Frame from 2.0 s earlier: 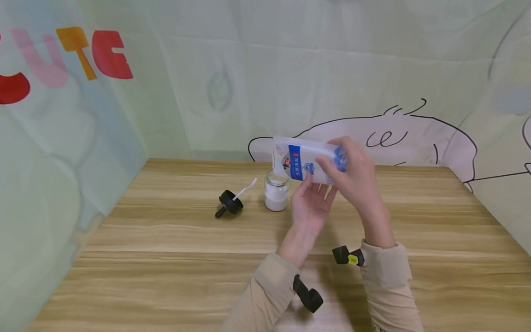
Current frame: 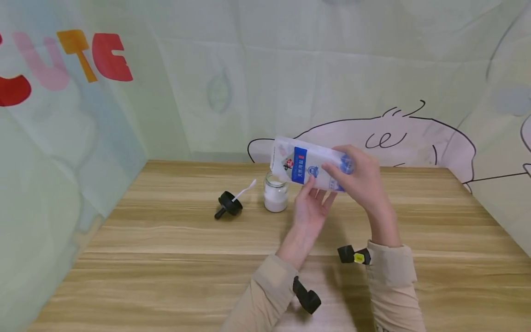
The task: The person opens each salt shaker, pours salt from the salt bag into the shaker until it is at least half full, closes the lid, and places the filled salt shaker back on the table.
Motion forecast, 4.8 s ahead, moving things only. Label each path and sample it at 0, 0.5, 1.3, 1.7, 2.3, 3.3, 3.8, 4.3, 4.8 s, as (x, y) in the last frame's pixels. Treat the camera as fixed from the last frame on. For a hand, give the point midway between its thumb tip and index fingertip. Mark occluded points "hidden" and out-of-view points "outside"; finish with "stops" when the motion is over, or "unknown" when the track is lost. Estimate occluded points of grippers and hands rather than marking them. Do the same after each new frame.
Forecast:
right hand: (318, 158) (318, 160) (319, 161) (321, 163) (321, 164) (321, 167) stops

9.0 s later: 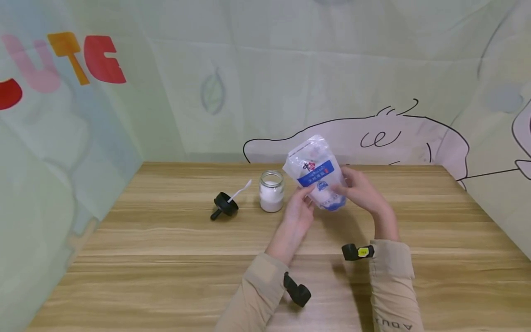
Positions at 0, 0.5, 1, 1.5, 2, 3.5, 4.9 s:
white and blue salt bag: (316, 173) (318, 174) (319, 175) (320, 176) (320, 177) (323, 180) (329, 180)
right hand: (320, 179) (322, 180) (322, 181) (322, 182) (322, 184) (322, 187) (326, 189)

